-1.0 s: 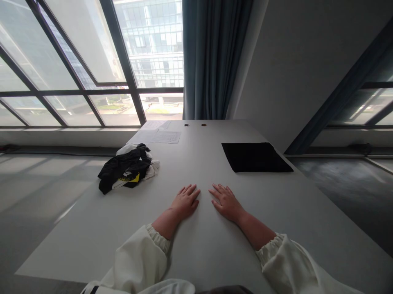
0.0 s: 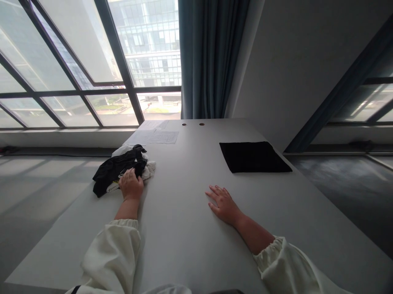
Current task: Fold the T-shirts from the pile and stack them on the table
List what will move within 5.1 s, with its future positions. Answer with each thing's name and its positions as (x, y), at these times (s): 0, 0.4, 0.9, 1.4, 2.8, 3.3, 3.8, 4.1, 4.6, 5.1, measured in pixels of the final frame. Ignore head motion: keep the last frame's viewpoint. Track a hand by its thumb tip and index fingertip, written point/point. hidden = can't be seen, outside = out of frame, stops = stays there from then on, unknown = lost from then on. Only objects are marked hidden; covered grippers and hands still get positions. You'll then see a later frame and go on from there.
black T-shirt with yellow and white print: (118, 170) (123, 172) (167, 187) (171, 188) (195, 199) (196, 201) (192, 202) (188, 202) (187, 201) (193, 199)
bunch of white and black T-shirts: (134, 156) (134, 156) (134, 156) (134, 156) (134, 156) (134, 156) (132, 165) (131, 165) (120, 170) (122, 171)
left hand: (139, 177)/(135, 169) (143, 155)/(143, 148) (198, 204)/(207, 192) (169, 192)/(166, 177) (180, 204)/(187, 197) (182, 206)/(190, 194) (156, 178)/(153, 170) (156, 170)/(149, 161) (133, 182)/(132, 177) (170, 196)/(172, 188)

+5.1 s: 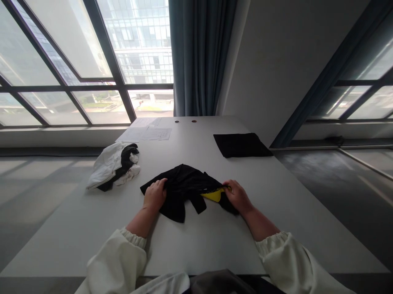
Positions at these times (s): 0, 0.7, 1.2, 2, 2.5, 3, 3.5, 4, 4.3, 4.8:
black T-shirt with yellow and white print: (186, 189) (197, 196) (188, 200) (179, 195) (176, 193) (177, 195) (179, 201) (175, 199) (177, 200) (177, 205)
left hand: (165, 189)/(166, 181) (146, 180)/(144, 181) (188, 191)/(188, 178) (173, 178)/(172, 180) (165, 178)/(165, 177) (176, 183)/(177, 172) (188, 193)/(181, 197) (171, 179)/(174, 177) (178, 184)/(182, 183) (187, 189)/(190, 190)
right hand: (224, 188)/(222, 186) (246, 179)/(246, 178) (212, 191)/(206, 180) (220, 183)/(218, 180) (225, 178)/(226, 177) (221, 180)/(221, 173) (224, 180)/(225, 180) (222, 179)/(224, 177) (209, 193)/(207, 178) (204, 193)/(201, 177)

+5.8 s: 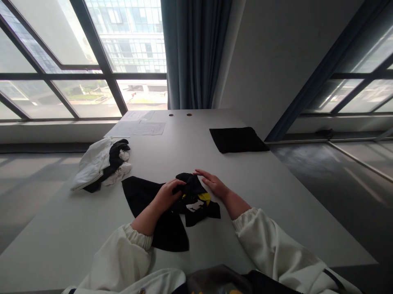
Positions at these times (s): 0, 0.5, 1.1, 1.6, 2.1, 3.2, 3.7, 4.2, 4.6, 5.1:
black T-shirt with yellow and white print: (174, 209) (173, 204) (172, 205) (177, 201) (180, 198) (181, 199) (183, 202) stops
left hand: (181, 191)/(186, 185) (167, 175)/(170, 178) (160, 174)/(159, 178) (156, 187)/(147, 188) unknown
right hand: (201, 179)/(194, 170) (206, 176)/(205, 177) (201, 190)/(197, 180) (215, 172)/(215, 173) (228, 175)/(226, 174) (225, 184)/(225, 183) (231, 176)/(234, 179) (232, 175)/(233, 174) (219, 183)/(224, 184) (220, 182)/(224, 186)

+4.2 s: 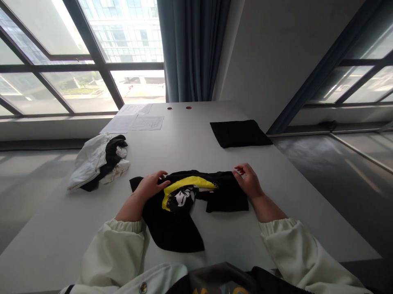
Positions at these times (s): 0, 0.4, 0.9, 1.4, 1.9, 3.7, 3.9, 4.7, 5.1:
black T-shirt with yellow and white print: (183, 200) (183, 200) (183, 200) (183, 200) (182, 199) (183, 210) (184, 208) (177, 197) (179, 195)
left hand: (169, 182)/(168, 177) (169, 179)/(168, 179) (169, 178)/(167, 179) (169, 178)/(166, 181) (170, 170)/(172, 173) (163, 213)/(165, 194) (158, 197)/(163, 187) (157, 177)/(148, 170) (157, 172)/(150, 163)
right hand: (234, 171)/(235, 170) (221, 179)/(226, 180) (221, 178)/(226, 182) (223, 177)/(226, 181) (217, 180)/(216, 184) (241, 151)/(233, 150) (245, 147)/(237, 147) (211, 175)/(209, 165) (217, 168)/(217, 159)

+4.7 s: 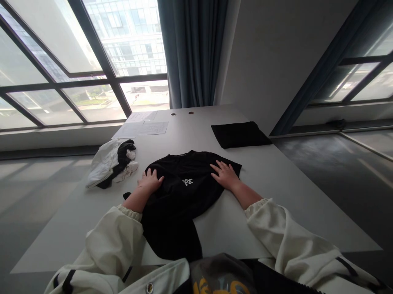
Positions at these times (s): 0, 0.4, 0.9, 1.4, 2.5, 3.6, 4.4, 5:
black T-shirt with yellow and white print: (181, 194) (183, 193) (185, 195) (188, 197) (191, 197) (192, 197) (191, 196) (189, 196)
left hand: (163, 176)/(155, 170) (162, 171)/(156, 164) (162, 171)/(156, 165) (189, 162)/(187, 155) (190, 160)/(189, 154) (185, 158)/(183, 153) (179, 157)/(178, 150) (159, 176)/(159, 167)
right hand: (212, 174)/(211, 164) (218, 167)/(218, 159) (225, 175)/(227, 167) (194, 162)/(193, 155) (194, 160)/(195, 153) (197, 159)/(197, 153) (203, 160)/(204, 152) (230, 171)/(228, 164)

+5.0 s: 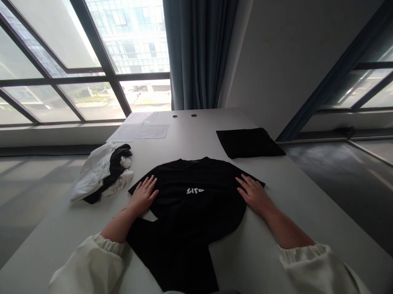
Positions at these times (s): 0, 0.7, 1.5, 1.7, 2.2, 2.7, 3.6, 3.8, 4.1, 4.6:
black T-shirt with yellow and white print: (189, 214) (189, 208) (188, 210) (187, 214) (190, 216) (190, 223) (191, 223) (192, 227) (193, 226) (194, 230)
left hand: (155, 189)/(156, 177) (155, 177)/(155, 168) (155, 197)/(156, 193) (159, 216)/(160, 213) (149, 240)/(148, 239) (137, 255)/(133, 248) (147, 289)/(152, 288) (149, 281)/(150, 285) (144, 246)/(143, 247) outside/(144, 256)
right hand: (238, 186)/(235, 176) (238, 179)/(239, 169) (235, 187)/(227, 181) (221, 217)/(209, 211) (216, 228)/(211, 229) (227, 230)/(230, 236) (242, 254)/(241, 250) (243, 249)/(244, 243) (253, 270)/(239, 245) (253, 259)/(246, 259)

